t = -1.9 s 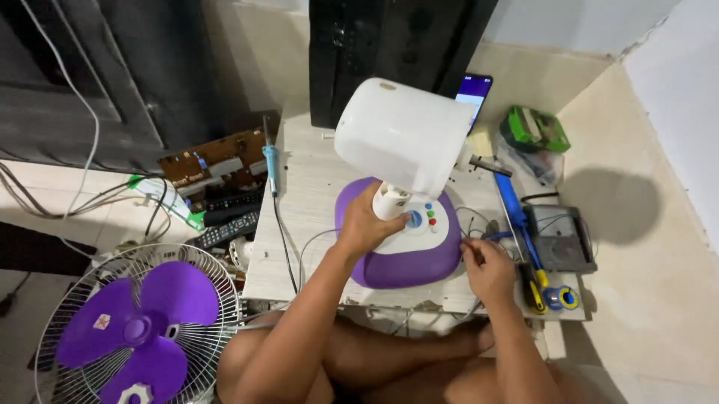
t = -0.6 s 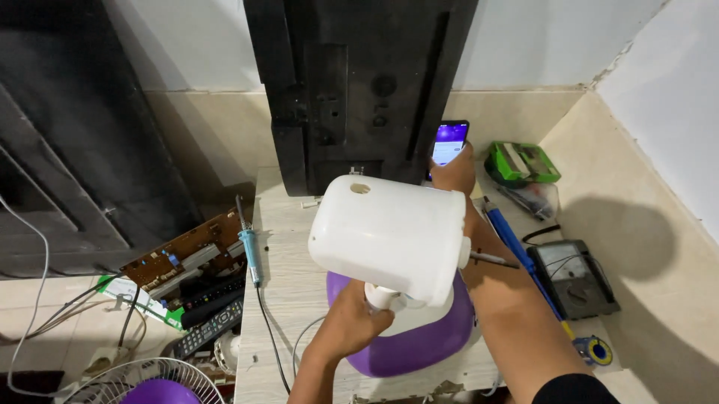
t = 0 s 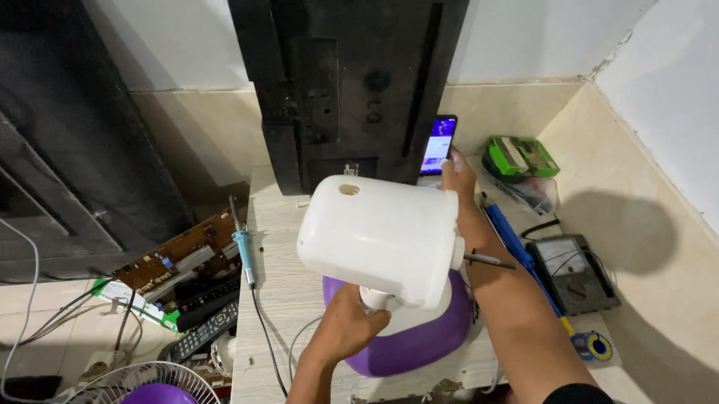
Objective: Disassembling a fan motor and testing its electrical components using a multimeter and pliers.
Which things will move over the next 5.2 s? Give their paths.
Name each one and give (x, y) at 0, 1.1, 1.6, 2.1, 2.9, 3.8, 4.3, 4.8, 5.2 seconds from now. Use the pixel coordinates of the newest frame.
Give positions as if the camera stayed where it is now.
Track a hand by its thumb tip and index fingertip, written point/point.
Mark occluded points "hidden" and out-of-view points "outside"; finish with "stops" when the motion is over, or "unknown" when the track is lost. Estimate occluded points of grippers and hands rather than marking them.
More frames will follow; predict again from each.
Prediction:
white and purple desk fan body: (382, 287) (388, 281) (377, 278) (380, 286) (379, 273) (373, 276) (372, 281) (364, 288) (351, 293)
smartphone with lit screen: (438, 145) hidden hidden hidden (450, 177) stops
left hand: (381, 321)/(381, 292) (385, 323)/(380, 279) (380, 319)/(356, 278) (362, 334)/(350, 299) (387, 326)/(359, 286) (374, 333)/(353, 291) (401, 325)/(351, 280) (383, 333)/(356, 295) (377, 334)/(350, 303)
right hand: (448, 165)/(448, 147) (445, 170)/(444, 152) (537, 333)/(541, 308) (490, 378)/(493, 359) (477, 366)/(479, 350) (531, 338)/(533, 333) (494, 374)/(491, 360) (489, 348)/(494, 347) (494, 358)/(489, 346)

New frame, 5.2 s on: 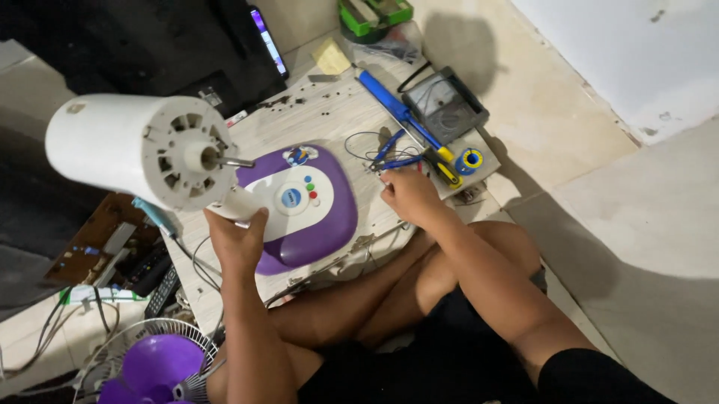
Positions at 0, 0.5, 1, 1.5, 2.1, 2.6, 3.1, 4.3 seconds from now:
white and purple desk fan body: (230, 191) (247, 187) stops
grey power cord with plug: hidden hidden (388, 229) (399, 237) (500, 199) (502, 268) (486, 262) (419, 326)
short thin grey wire piece: (380, 175) (351, 185) (314, 199) (294, 195) hidden hidden hidden (356, 244)
left hand: (266, 211)/(231, 198) (346, 230)/(343, 223) (325, 199)/(345, 188) (305, 205)/(319, 213) (345, 239)/(332, 241) (275, 253)/(246, 262) (299, 272)/(276, 267) (361, 274)/(343, 270)
right hand: (389, 191)/(385, 184) (459, 156)/(456, 149) (402, 190)/(417, 176) (418, 196)/(414, 173) (596, 202)/(583, 218) outside (650, 270)/(646, 246) (421, 154)/(413, 151)

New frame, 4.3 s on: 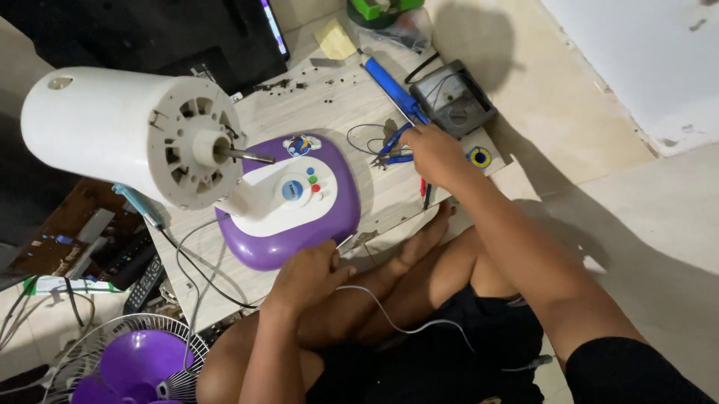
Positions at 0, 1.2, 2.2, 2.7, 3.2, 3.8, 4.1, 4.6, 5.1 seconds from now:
blue-handled cutting pliers: (392, 149) (451, 167) (468, 167) (366, 99) (371, 93) (361, 87) stops
blue and yellow solder spool: (479, 157) hidden (464, 128) (341, 74) stops
blue desoldering pump: (399, 95) (399, 95) (399, 95) (399, 95) (392, 86) (384, 75) (386, 73) (401, 100) (401, 100)
short thin grey wire piece: (345, 242) (335, 238) (330, 227) (327, 219) (332, 219) (336, 225) (331, 223) (340, 228) hidden
left hand: (350, 274)/(332, 269) (331, 263)/(322, 256) (338, 226)/(332, 232) (328, 224)/(324, 231) (336, 220)/(330, 227) (340, 228)/(332, 237) (338, 226)/(331, 232) (346, 233)/(335, 240) (403, 214)/(397, 207)
right hand: (413, 147)/(405, 144) (474, 171)/(479, 150) (445, 141)/(458, 111) (339, 86)/(343, 59) (369, 63)/(372, 55) (391, 83)/(394, 75) (391, 88)/(398, 64) (482, 130)/(485, 107) (477, 142)/(490, 122)

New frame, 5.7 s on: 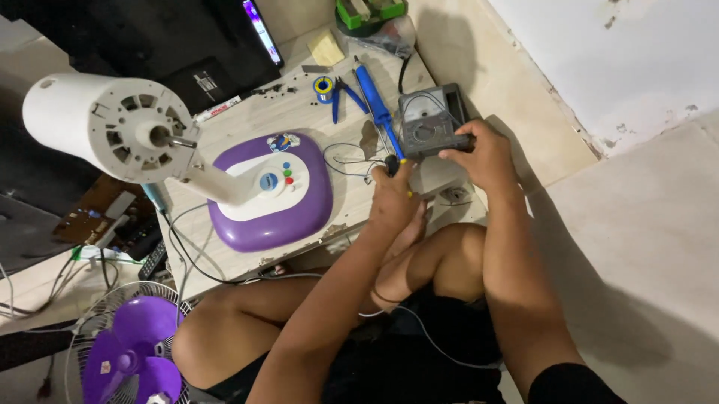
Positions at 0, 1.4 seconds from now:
grey analog multimeter: (433, 121) (608, 253)
black and yellow screwdriver: (390, 163) (364, 159)
left hand: (415, 194)/(414, 162) (387, 183)/(366, 158)
right hand: (442, 152)/(459, 135) (631, 330)/(681, 305)

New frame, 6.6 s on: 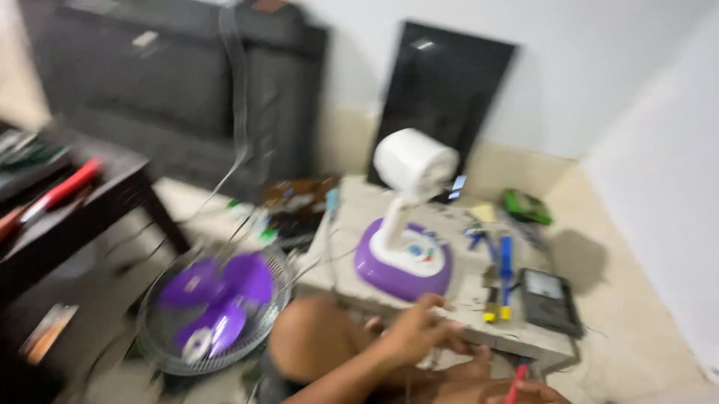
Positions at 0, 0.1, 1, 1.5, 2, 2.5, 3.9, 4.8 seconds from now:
red multimeter probe: hidden (553, 400) (481, 258) (487, 268) (493, 277) (491, 275) (484, 287) (426, 279)
black multimeter probe: hidden (428, 346) (441, 264) (454, 262) (492, 272) (502, 279) (484, 281) (537, 294)
short thin grey wire piece: hidden hidden hidden hidden (441, 265) (430, 250) (425, 246) (430, 255)
left hand: (453, 325)/(448, 309) (449, 317)/(452, 306) (427, 282)/(443, 269) (440, 282)/(435, 290) (446, 271)/(449, 264) (428, 258)/(438, 255) (424, 254)/(431, 254) (426, 263)/(438, 259)

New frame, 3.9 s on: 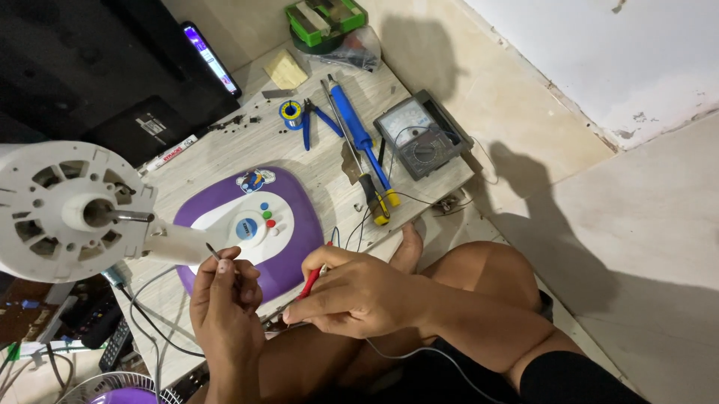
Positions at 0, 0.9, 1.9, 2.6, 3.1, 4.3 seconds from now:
white and purple desk fan body: (169, 236) (169, 236) (169, 236) (169, 236) (176, 244) (198, 262)
red multimeter probe: (309, 283) (264, 270) (289, 267) (353, 216) stops
black multimeter probe: (290, 321) (377, 193) (352, 153) (363, 221) stops
short thin grey wire piece: (215, 254) (239, 240) (268, 247) (290, 256) (304, 244) (288, 258)
left hand: (224, 264)/(234, 252) (246, 254)/(254, 233) (284, 256)/(277, 249) (206, 283)/(150, 265) (74, 297)/(21, 157) (123, 308)/(64, 186)
right hand: (308, 317)/(292, 318) (368, 207)/(365, 173) (339, 160)/(342, 147) (294, 261)/(284, 247) (313, 247)/(300, 235) (284, 271)/(286, 253)

